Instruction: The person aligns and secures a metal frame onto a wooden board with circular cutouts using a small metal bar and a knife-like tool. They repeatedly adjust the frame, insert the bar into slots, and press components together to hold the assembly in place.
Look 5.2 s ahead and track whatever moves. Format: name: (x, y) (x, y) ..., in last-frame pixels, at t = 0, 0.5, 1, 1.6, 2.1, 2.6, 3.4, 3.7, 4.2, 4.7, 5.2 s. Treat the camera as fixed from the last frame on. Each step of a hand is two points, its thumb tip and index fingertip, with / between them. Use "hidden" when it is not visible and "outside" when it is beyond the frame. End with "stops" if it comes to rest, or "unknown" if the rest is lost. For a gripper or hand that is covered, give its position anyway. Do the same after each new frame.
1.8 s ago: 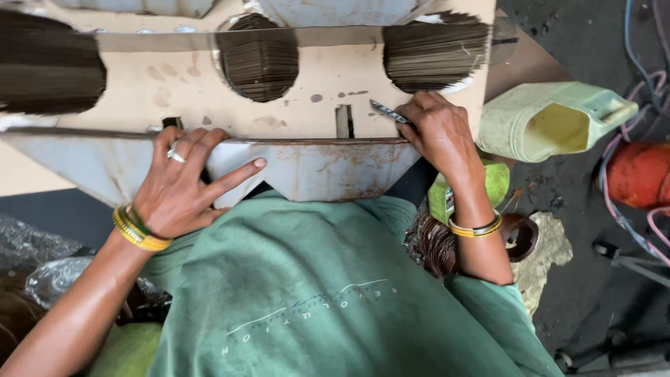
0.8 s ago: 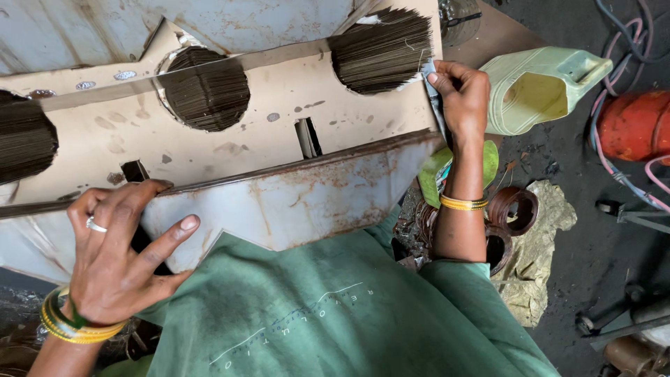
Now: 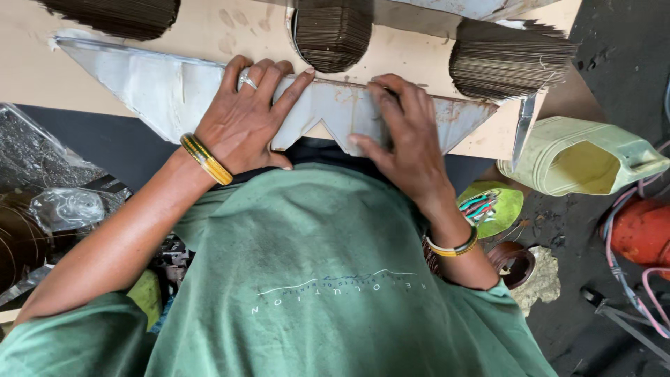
stack of notched steel plates: (319, 102) (325, 97) (326, 95) (329, 99) (242, 97) stops
thin pointed steel sheets: hidden hidden hidden hidden (318, 115) (312, 82) (275, 77) (313, 94) outside outside outside
left hand: (288, 169)/(306, 71) (298, 143)/(296, 74) (300, 141)/(295, 72) (301, 141)/(298, 60) (287, 111)/(318, 78) (286, 98)/(307, 60) (149, 71)/(147, 55) (154, 65)/(149, 45) outside outside outside
right hand: (362, 136)/(380, 90) (337, 138)/(349, 83) (336, 136)/(351, 82) (336, 137)/(356, 81) (339, 121)/(367, 108) (329, 100)/(340, 78) (292, 104)/(301, 69) (197, 75)/(211, 60) outside outside outside

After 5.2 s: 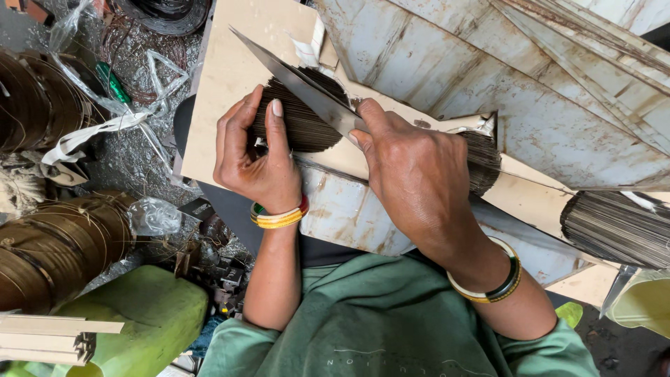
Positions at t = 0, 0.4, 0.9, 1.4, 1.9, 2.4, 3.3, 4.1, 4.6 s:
thin pointed steel sheets: (429, 168) (428, 171) (414, 169) (412, 174) (414, 170) (414, 167) (420, 168) stops
left hand: (273, 103)/(256, 89) (269, 104)/(257, 95) (266, 106)/(253, 101) (267, 107)/(257, 101) (268, 105)/(257, 97) (269, 104)/(256, 100) (260, 94)/(253, 107) stops
right hand: (353, 135)/(369, 121) (351, 135)/(367, 119) (338, 130)/(352, 116) (343, 129)/(356, 117) (340, 129)/(355, 117) (339, 127)/(355, 116) (347, 130)/(362, 119) (353, 130)/(371, 125) (347, 130)/(364, 125)

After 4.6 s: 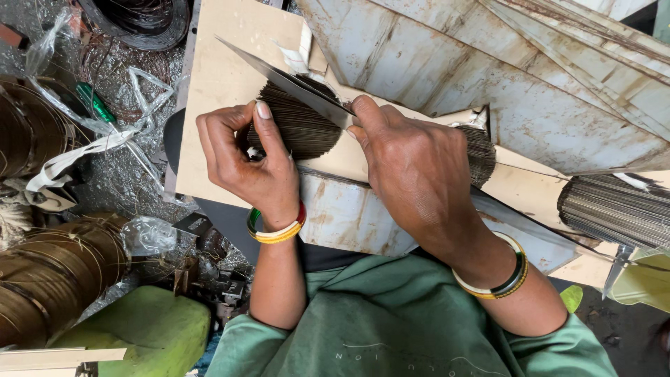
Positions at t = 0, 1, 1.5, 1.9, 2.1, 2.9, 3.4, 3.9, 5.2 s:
thin pointed steel sheets: (429, 165) (398, 155) (393, 154) (393, 152) (392, 150) (402, 151) (455, 162) stops
left hand: (258, 103)/(253, 117) (261, 108)/(250, 119) (262, 107)/(252, 118) (264, 107)/(254, 116) (266, 107)/(255, 116) (224, 121)/(221, 116) (222, 127)/(245, 119) (234, 137)/(242, 133) (275, 130)/(270, 129)
right hand: (352, 131)/(369, 124) (314, 128)/(332, 121) (304, 129)/(321, 122) (307, 125)/(321, 118) (308, 123)/(320, 116) (439, 182)/(439, 167) (556, 199)/(567, 205) (581, 191)/(577, 185) (566, 189)/(572, 190)

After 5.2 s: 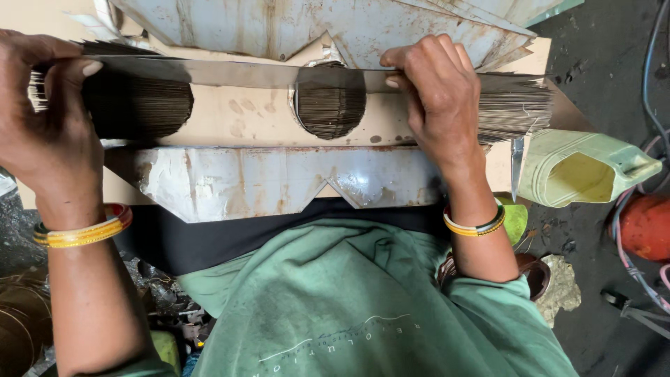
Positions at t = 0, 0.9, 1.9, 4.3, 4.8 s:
thin pointed steel sheets: (298, 76) (311, 84) (334, 98) hidden hidden
thin pointed steel sheets: hidden hidden hidden (394, 103) (383, 118)
left hand: (89, 89)/(73, 85) (156, 89)/(152, 77) (268, 170)/(246, 121) (348, 121)/(353, 108) (354, 121)/(363, 106)
right hand: (398, 74)/(396, 70) (422, 84)/(423, 88) (382, 157)/(393, 129) unknown

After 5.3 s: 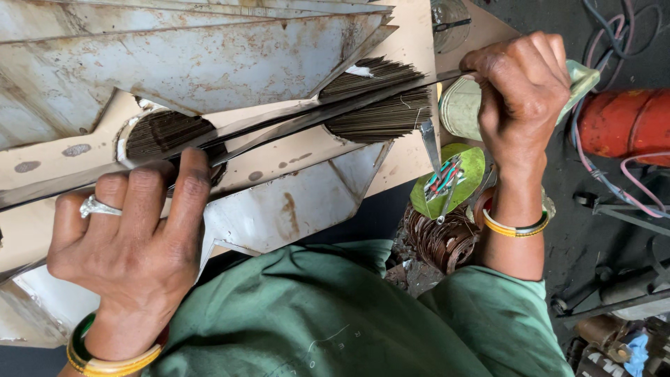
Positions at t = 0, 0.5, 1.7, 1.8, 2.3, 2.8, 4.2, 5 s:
thin pointed steel sheets: (211, 162) (214, 140) (178, 137) (175, 137) (177, 139) (173, 134) (134, 149) (138, 139)
left hand: (182, 181)/(188, 154) (205, 157)/(179, 134) (134, 172)/(131, 162) (132, 172)/(127, 162) (129, 168)/(122, 162) (130, 163)/(120, 160) outside outside
right hand: (486, 77)/(475, 72) (479, 58)/(467, 53) (475, 73)/(456, 53) (472, 73)/(453, 52) (468, 72)/(452, 48) (467, 75)/(452, 45) (319, 98)/(267, 90) (294, 98)/(242, 92)

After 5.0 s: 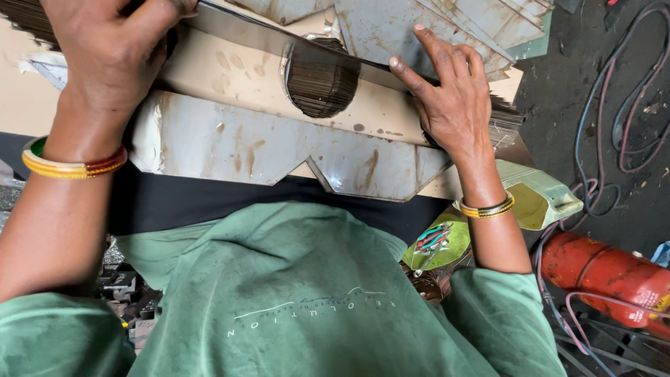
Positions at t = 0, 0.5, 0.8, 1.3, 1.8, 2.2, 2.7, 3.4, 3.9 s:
thin pointed steel sheets: hidden hidden hidden hidden (312, 171) (288, 142) (283, 46) (284, 40) (278, 35)
left hand: (166, 26)/(168, 29) (260, 116)/(259, 80) (294, 177)/(294, 110) (296, 183)/(300, 125) (280, 175)/(312, 160) (10, 84)/outside outside outside outside
right hand: (412, 91)/(393, 64) (389, 118)/(399, 84) (327, 175)/(348, 127) (329, 181)/(358, 140) (344, 178)/(361, 175) (371, 164)/(385, 164) (369, 105)/(396, 110) (361, 84)/(389, 87) (362, 71)/(384, 64)

